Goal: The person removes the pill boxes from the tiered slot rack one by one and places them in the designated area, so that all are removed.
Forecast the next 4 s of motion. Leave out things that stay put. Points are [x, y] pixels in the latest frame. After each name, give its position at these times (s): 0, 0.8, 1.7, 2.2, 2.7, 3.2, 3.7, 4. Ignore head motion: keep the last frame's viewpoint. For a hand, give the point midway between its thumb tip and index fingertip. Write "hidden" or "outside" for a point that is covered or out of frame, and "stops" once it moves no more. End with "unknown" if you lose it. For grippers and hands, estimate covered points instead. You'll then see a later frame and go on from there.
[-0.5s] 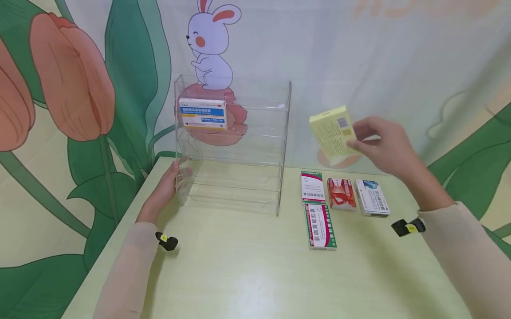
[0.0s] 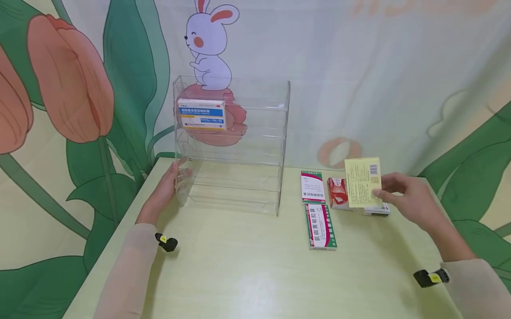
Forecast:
pale yellow pill box: [363, 183] [352, 225] [351, 228] [352, 230] [352, 230] [352, 230] [352, 230] hidden
right hand: [365, 185] [353, 224] [354, 227] [354, 222] [326, 173] [265, 122] [228, 106] [215, 114]

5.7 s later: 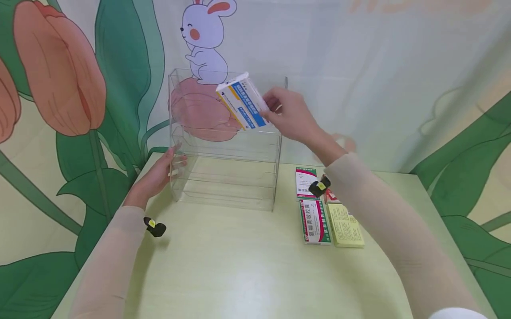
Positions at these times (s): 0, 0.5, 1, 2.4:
white pill box with blue and orange stripes: [243, 103] [318, 154] [375, 207] [383, 232]
right hand: [260, 112] [326, 159] [376, 205] [385, 229]

